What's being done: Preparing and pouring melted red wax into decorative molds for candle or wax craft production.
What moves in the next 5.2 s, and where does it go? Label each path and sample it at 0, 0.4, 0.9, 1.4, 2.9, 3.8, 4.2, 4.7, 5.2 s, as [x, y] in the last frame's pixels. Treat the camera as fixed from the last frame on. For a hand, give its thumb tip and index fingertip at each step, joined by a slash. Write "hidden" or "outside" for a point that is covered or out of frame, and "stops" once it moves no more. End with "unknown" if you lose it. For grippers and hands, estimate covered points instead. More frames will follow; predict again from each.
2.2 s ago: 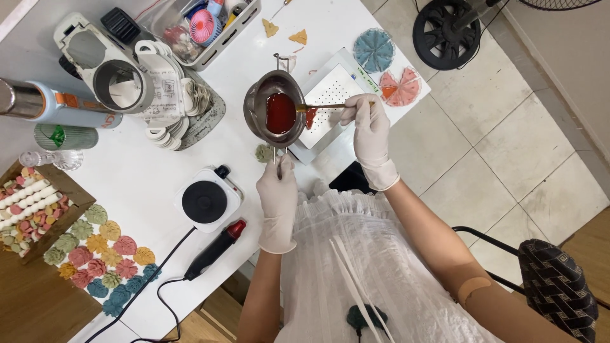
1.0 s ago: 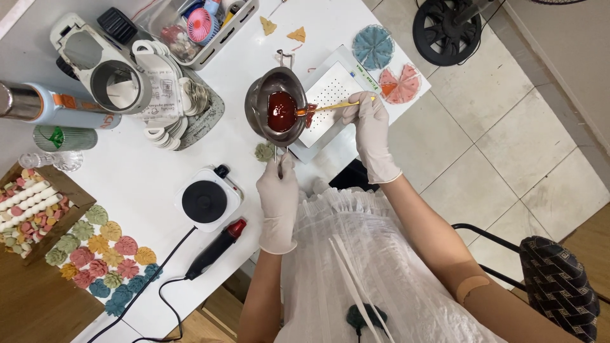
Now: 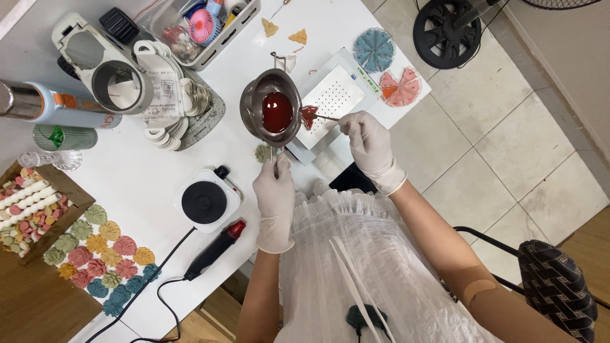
gold spoon: [332, 119] [338, 110] [322, 107] [321, 108] [335, 109] [326, 112] [338, 110] stops
right hand: [354, 117]/[348, 122] [361, 107]/[351, 112] [341, 98]/[329, 103] [354, 96]/[340, 103] [363, 105]/[352, 109] [360, 99]/[346, 106] [373, 100]/[360, 106] [361, 113]/[352, 118] [360, 109]/[350, 114]

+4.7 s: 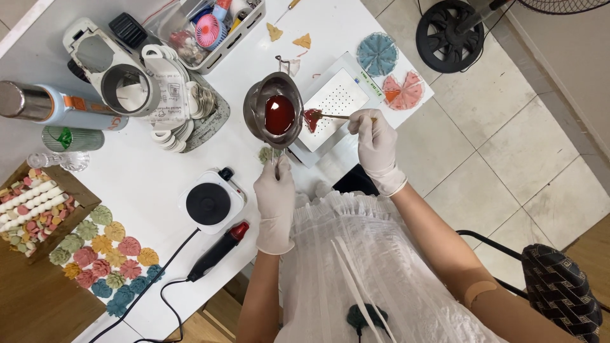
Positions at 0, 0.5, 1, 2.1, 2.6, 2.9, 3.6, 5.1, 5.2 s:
steel melting pot: [274, 110] [273, 108] [289, 107] [276, 106] [275, 105] [276, 106] [287, 106] [278, 109] [278, 108]
gold spoon: [338, 116] [340, 113] [329, 111] [342, 111] [336, 119] [347, 107] [324, 110] [332, 125] [339, 118]
left hand: [284, 160]/[285, 165] [284, 159]/[286, 161] [297, 160]/[297, 165] [286, 157]/[287, 160] [285, 157]/[287, 161] [286, 157]/[287, 159] [294, 157]/[294, 163] [287, 159]/[290, 162] [287, 159]/[290, 164]
right hand: [366, 115]/[357, 119] [365, 110]/[355, 115] [355, 101]/[344, 106] [373, 106]/[362, 110] [351, 123]/[349, 129] [376, 102]/[364, 107] [354, 99]/[341, 105] [347, 132]/[343, 135] [358, 120]/[352, 124]

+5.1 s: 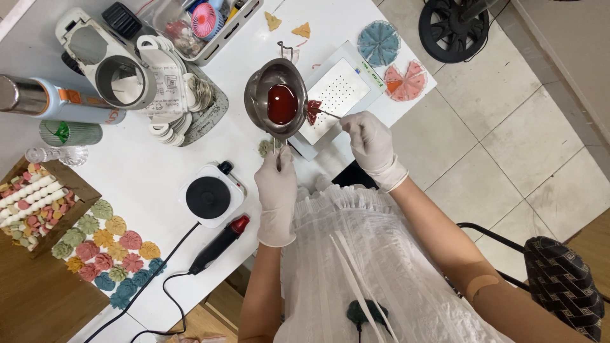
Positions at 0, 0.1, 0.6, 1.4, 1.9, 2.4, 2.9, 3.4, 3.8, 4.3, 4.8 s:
steel melting pot: [276, 97] [276, 96] [266, 111] [191, 213] [190, 213] [185, 209] stops
gold spoon: [333, 115] [340, 108] [293, 119] [205, 205] stops
red triangular mold: [313, 111] [313, 111] [313, 111] [313, 111] [313, 111] [313, 111] [310, 91] [314, 102] [327, 92] [344, 10] outside
left hand: [286, 150]/[289, 153] [285, 149]/[289, 154] [275, 157]/[288, 169] [223, 230]/[251, 225] [230, 225]/[255, 219] [229, 222]/[249, 214] [210, 247]/[211, 245] [186, 264]/[172, 269] [223, 247]/[195, 248] [245, 222]/[219, 226] [272, 207]/[251, 221]
right hand: [348, 123]/[343, 125] [360, 111]/[353, 114] [325, 113]/[312, 116] [266, 206]/[252, 182] [293, 193]/[287, 171] [318, 150]/[315, 119] [315, 114]/[316, 59] [318, 122]/[319, 70] [329, 116]/[329, 62] [350, 36]/outside [340, 19]/outside

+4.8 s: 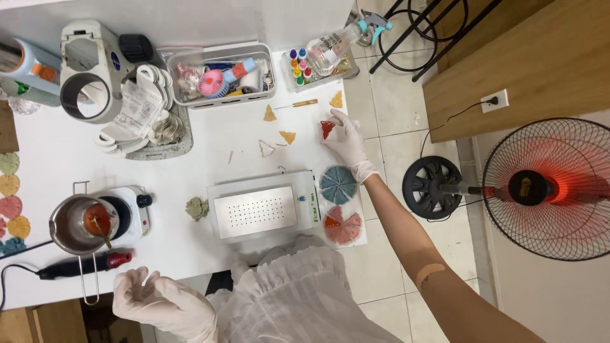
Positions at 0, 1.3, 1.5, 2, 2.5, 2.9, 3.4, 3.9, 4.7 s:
yellow triangular wax piece: [336, 100] [336, 100] [336, 100] [336, 100] [333, 94] [242, 119] [242, 126] stops
yellow triangular wax piece: [270, 114] [270, 114] [270, 114] [270, 114] [270, 114] [270, 114] [270, 114] [264, 99] [252, 125]
wooden-handled needle tool: [298, 104] [298, 104] [298, 104] [298, 104] [298, 104] [298, 104] [300, 90] [280, 103] [261, 123]
clear tray with dye bottles and spray bottle: [320, 65] [321, 58] [319, 51] stops
left hand: [159, 279]/[128, 280] [150, 270]/[116, 278] [149, 269]/[115, 277] [147, 267]/[113, 273] [146, 274]/[110, 281] [142, 280]/[103, 286] [136, 287]/[97, 292] [139, 283]/[99, 286] [160, 267]/[126, 261]
right hand: [323, 144]/[333, 111] [334, 76]/[353, 65] [330, 73]/[348, 65] [345, 83]/[354, 78] [331, 96]/[334, 86] [247, 122]/[242, 110] [307, 81]/[302, 75] [290, 109]/[290, 103] [281, 132]/[280, 126]

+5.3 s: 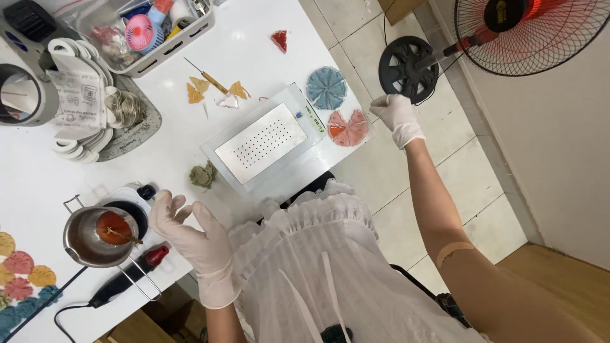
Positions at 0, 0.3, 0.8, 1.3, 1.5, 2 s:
pink triangular mold: [358, 118] [357, 116] [372, 111] [273, 150] [268, 149] [254, 131]
left hand: [195, 205]/[165, 193] [209, 203]/[176, 190] [198, 208]/[164, 198] [217, 195]/[185, 185] [212, 198]/[179, 188] [197, 187]/[163, 184]
right hand: [372, 107]/[374, 103] [367, 117]/[370, 116] [380, 109]/[387, 107] [283, 144]/[294, 136] [273, 142]/[272, 132] [287, 47]/[277, 4]

